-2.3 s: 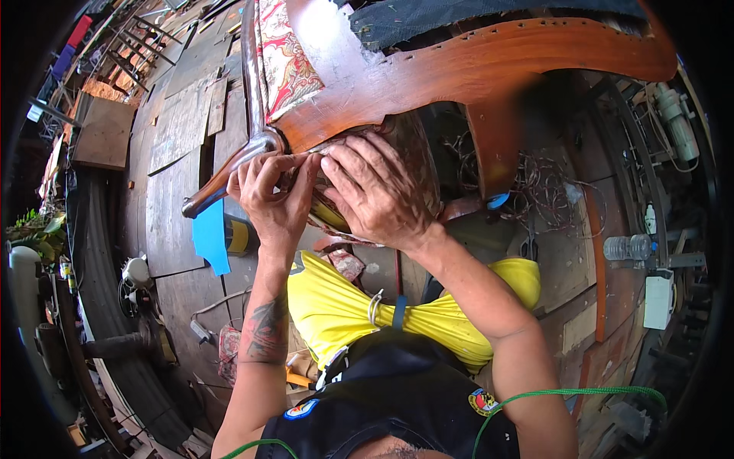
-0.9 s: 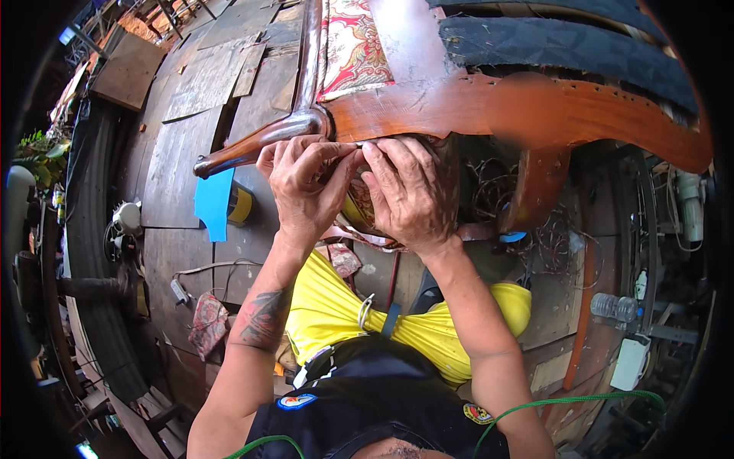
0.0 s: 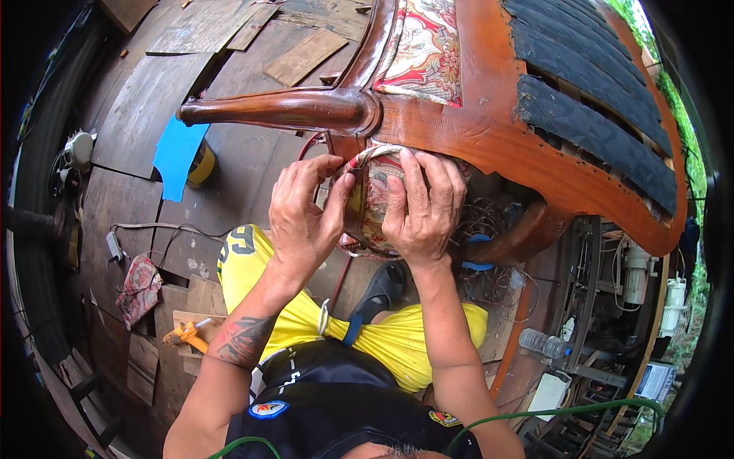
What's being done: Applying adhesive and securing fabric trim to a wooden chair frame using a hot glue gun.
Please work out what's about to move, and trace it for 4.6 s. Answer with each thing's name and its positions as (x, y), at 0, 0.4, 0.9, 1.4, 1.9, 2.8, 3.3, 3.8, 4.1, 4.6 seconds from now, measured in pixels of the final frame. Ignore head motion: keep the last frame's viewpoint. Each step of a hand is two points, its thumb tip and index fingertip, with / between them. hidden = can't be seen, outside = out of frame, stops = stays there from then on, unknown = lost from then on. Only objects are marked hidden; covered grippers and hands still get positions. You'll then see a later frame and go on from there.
orange-yellow hot glue gun: (187, 334) (187, 334) (187, 334) (187, 334) (187, 334) (187, 334) (187, 334) (187, 334) (194, 334) (158, 348)
red and cream fabric trim cord: (365, 156) (358, 169) (390, 183) (402, 163) (407, 163) (375, 230) (402, 225) (387, 226) (381, 229) (375, 229)
left hand: (344, 180)/(337, 160) (346, 211)/(343, 206) (381, 233)/(377, 196) (399, 237)/(404, 202) (401, 247)/(403, 225) (278, 248)/(277, 232) (184, 318)/(193, 322) (182, 347)/(170, 350) (208, 343)/(188, 352) (171, 335)/(173, 338)
right hand: (395, 177)/(406, 152) (398, 175)/(406, 151) (400, 180)/(410, 153) (402, 176)/(412, 153) (405, 174)/(415, 152) (413, 173)/(414, 152) (439, 157)/(440, 140) (430, 150)/(435, 136) (416, 165)/(418, 145) (409, 177)/(411, 154)

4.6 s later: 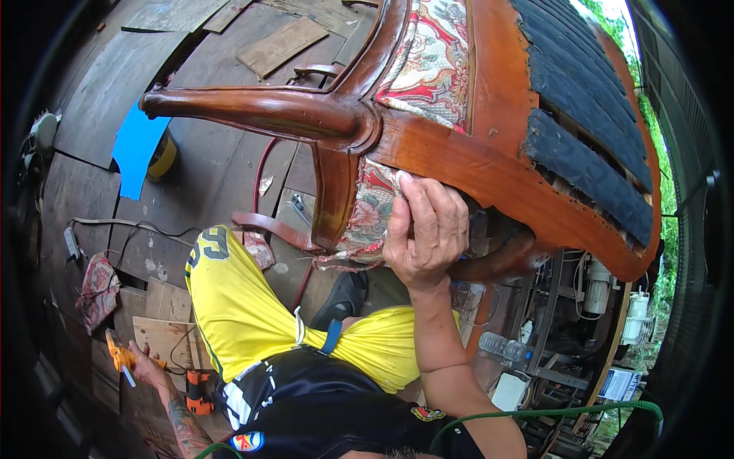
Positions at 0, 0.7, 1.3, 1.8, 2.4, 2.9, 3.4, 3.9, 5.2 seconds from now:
orange-yellow hot glue gun: (120, 356) (193, 256) (273, 212) (288, 201) (288, 205) (293, 204) (284, 203) stops
left hand: (132, 341)/(134, 343) (210, 288)/(209, 260) (273, 264)/(267, 230) (284, 246)/(272, 209) (274, 241)/(264, 212) (290, 234)/(272, 207) (275, 237)/(264, 204) (277, 235)/(269, 207) (270, 232)/(262, 209)

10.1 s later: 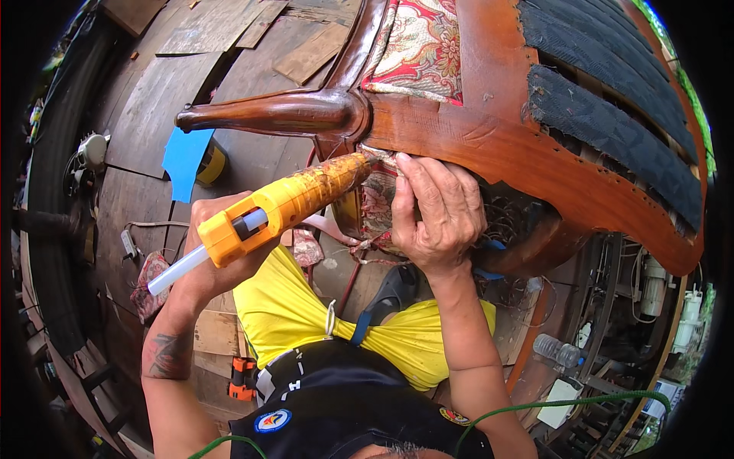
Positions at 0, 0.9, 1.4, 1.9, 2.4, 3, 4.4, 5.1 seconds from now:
orange-yellow hot glue gun: (281, 205) (267, 198) (268, 202) (276, 232) (166, 319) (207, 335) stops
red and cream fabric trim cord: hidden hidden (375, 244) (374, 242) (394, 232) (384, 218) (350, 192) (355, 188)
left hand: (276, 230)/(270, 208) (279, 233)/(266, 206) (281, 235)/(272, 215) (288, 273)/(286, 257) (181, 317)/(176, 326) (212, 347)/(188, 349) (301, 235)/(303, 222) (327, 209)/(338, 245)

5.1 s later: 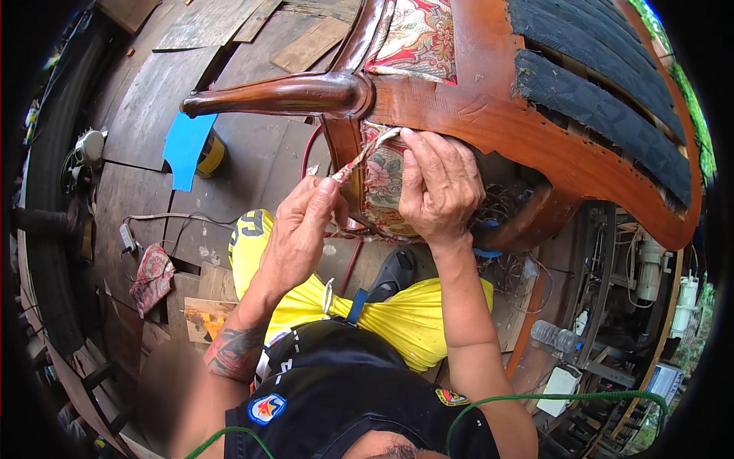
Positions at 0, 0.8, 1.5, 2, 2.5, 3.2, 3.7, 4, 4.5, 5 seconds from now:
red and cream fabric trim cord: (356, 163) (361, 162) (366, 148) (368, 136) (367, 128) (371, 128) stops
left hand: (330, 181)/(340, 218) (338, 167)/(343, 174) (331, 157)/(341, 153) (346, 155)/(343, 136) (336, 135)/(339, 117) (329, 143)/(351, 126) (328, 137)/(357, 123) (325, 137)/(361, 121) (323, 137)/(362, 122) (318, 139)/(359, 124)

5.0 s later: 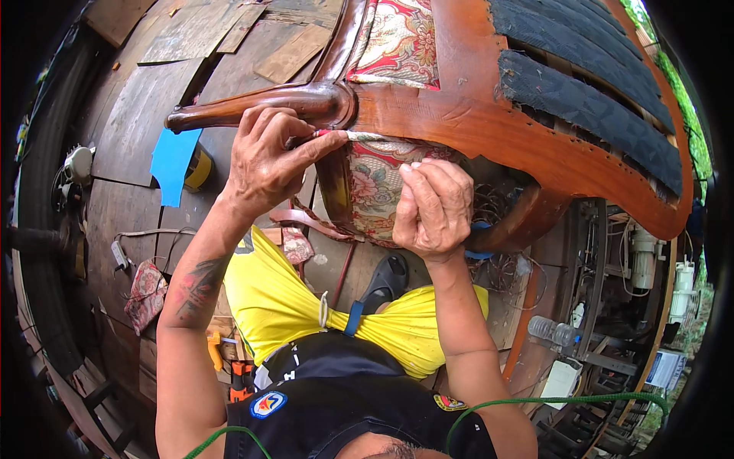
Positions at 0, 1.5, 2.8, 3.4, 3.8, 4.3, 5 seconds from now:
red and cream fabric trim cord: (359, 137) (357, 134) (351, 130) (349, 132) (340, 132) (334, 128) (320, 132)
left hand: (304, 150)/(345, 134) (305, 147)/(345, 131) (317, 146)/(346, 131) (316, 146)/(340, 132) (321, 137)/(325, 128) (328, 135)/(328, 115) (289, 150)/(284, 126)
right hand: (412, 183)/(406, 166) (385, 171)/(376, 143) (371, 138)/(364, 130) (386, 144)/(362, 134) (383, 144)/(357, 132) (390, 145)/(353, 129) (387, 138)/(351, 129)

